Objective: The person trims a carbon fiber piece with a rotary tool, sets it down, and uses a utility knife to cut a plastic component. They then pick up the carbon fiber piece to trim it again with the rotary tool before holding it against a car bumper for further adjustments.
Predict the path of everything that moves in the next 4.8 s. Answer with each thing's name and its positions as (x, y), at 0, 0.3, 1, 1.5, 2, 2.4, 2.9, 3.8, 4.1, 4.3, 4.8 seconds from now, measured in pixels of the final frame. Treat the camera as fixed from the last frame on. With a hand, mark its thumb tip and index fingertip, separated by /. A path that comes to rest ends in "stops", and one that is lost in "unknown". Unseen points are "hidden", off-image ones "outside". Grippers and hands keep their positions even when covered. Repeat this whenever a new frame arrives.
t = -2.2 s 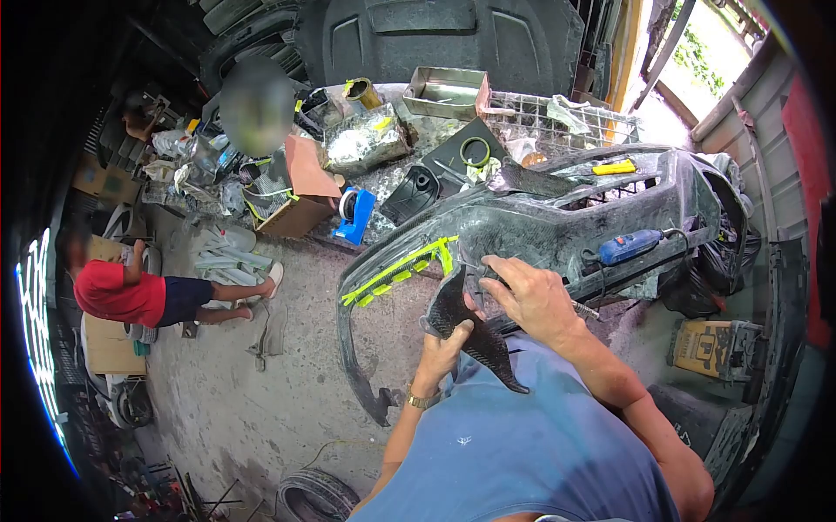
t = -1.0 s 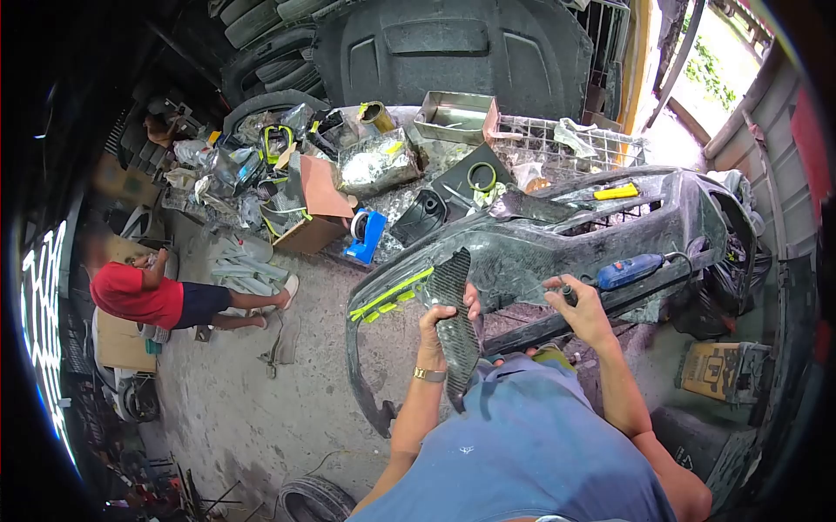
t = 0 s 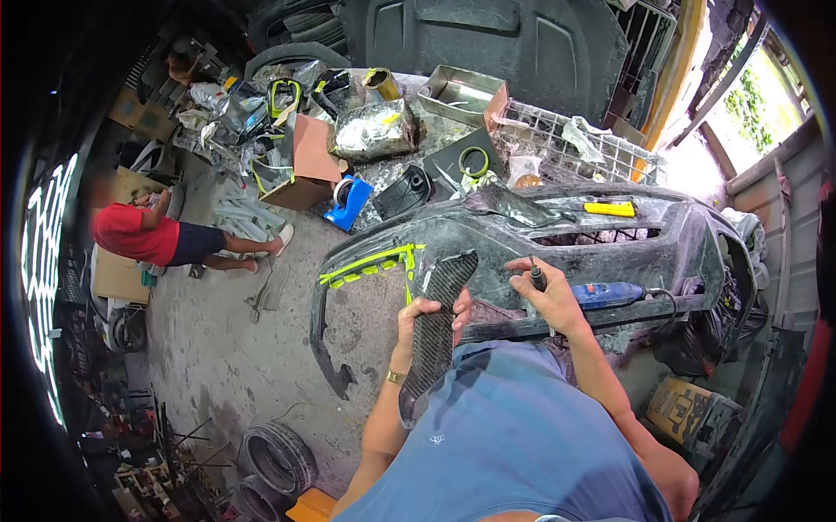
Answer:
curved carbon fiber piece: (432, 334) (425, 296) (444, 304) (477, 314) (478, 313) (477, 312) (476, 313) (473, 312) (469, 331) (463, 334) (473, 318)
black rotary tool handpiece: (539, 281) (524, 265) (523, 270) (511, 287) (508, 296) (507, 295) (506, 296) (502, 303) (535, 279) (551, 277) (530, 294)
left hand: (435, 299)/(459, 298) (409, 245)/(451, 262) (447, 277)/(448, 247) (482, 311)/(457, 265) (478, 314)/(459, 269) (477, 316)/(458, 268) (479, 316)/(460, 269) (479, 316)/(461, 270) (468, 315)/(477, 296) (461, 308)/(479, 303) (471, 298)/(478, 289)
right hand: (511, 283)/(510, 269) (498, 264)/(498, 254) (504, 280)/(509, 255) (494, 291)/(500, 269) (491, 296)/(500, 277) (490, 298)/(497, 277) (489, 299)/(496, 280) (486, 300)/(493, 284) (519, 280)/(524, 265) (537, 275)/(543, 262) (515, 292)/(519, 278)

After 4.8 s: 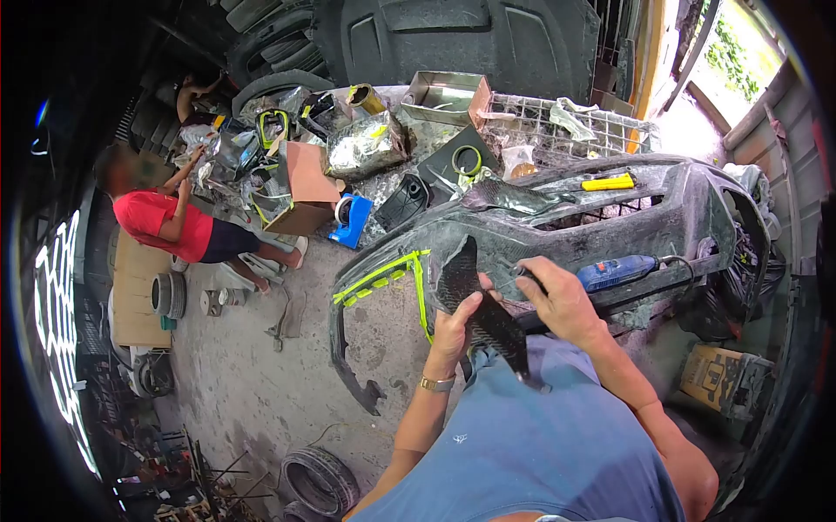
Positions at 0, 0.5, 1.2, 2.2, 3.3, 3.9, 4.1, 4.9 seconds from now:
curved carbon fiber piece: (483, 313) (467, 313) (469, 304) (469, 301) (472, 322) (464, 309) (459, 315) (470, 300)
black rotary tool handpiece: (536, 281) (487, 291) (493, 285) (493, 287) (586, 274) (582, 277) (575, 280) (543, 297)
left hand: (478, 293)/(485, 284) (470, 305)/(470, 288) (474, 300)/(475, 288) (473, 298)/(472, 282) (423, 286)/(488, 280) (418, 288)/(467, 268) (408, 301)/(463, 274) (449, 267)/(462, 252)
right hand: (520, 281)/(523, 266) (475, 299)/(487, 284) (479, 294)/(489, 275) (481, 292)/(496, 284) (574, 273)/(577, 268) (568, 276)/(566, 271) (561, 282)/(560, 278) (529, 305)/(534, 294)

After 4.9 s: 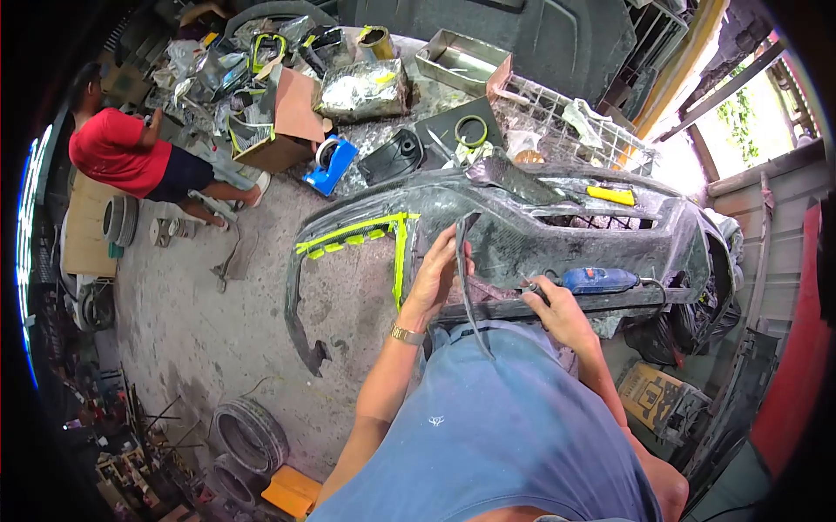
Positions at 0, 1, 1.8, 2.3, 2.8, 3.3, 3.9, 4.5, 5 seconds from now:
curved carbon fiber piece: (464, 281) (474, 295) (475, 286) stops
black rotary tool handpiece: (538, 292) (516, 280) (516, 272) (518, 267) (516, 269) (516, 266) (516, 269) (515, 297) (516, 289)
left hand: (450, 240)/(463, 226) (471, 255)/(474, 235) (474, 247)/(479, 229) stops
right hand: (524, 298)/(528, 286) (502, 286)/(504, 269) (502, 278)/(504, 263) (506, 276)/(506, 259) (504, 276)/(503, 260) (502, 274)/(502, 258) (504, 277)/(503, 261) (503, 304)/(499, 287) (506, 298)/(505, 283)

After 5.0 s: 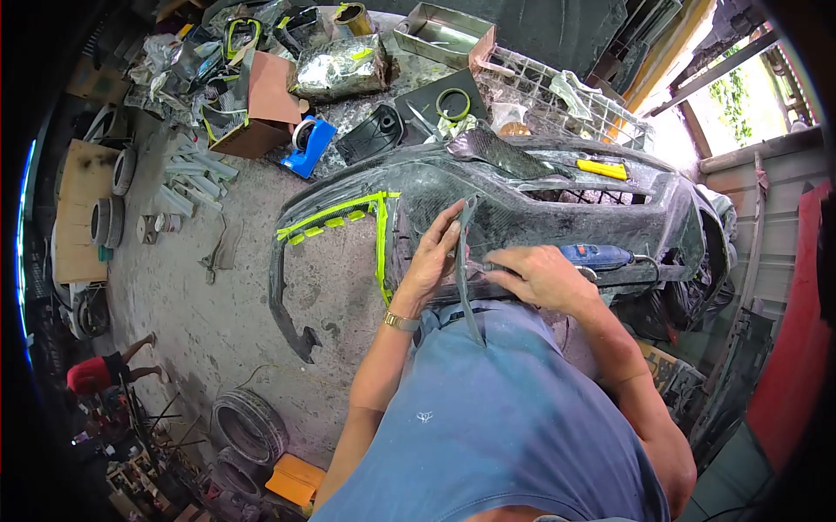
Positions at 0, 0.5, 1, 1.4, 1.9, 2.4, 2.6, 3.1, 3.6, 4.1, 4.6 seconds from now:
black rotary tool handpiece: (503, 270) (501, 273) (503, 282) (500, 290) (501, 279) (503, 291) (502, 292) (500, 301) (499, 276) (501, 289) (500, 265)
right hand: (493, 280)/(491, 263) (489, 283)/(488, 264) (491, 292)/(487, 275) (491, 302)/(489, 285) (488, 289)/(486, 272) (492, 301)/(489, 285) (493, 304)/(489, 288) (494, 310)/(491, 294) (489, 285)/(487, 270) (491, 301)/(489, 286) (490, 275)/(488, 259)

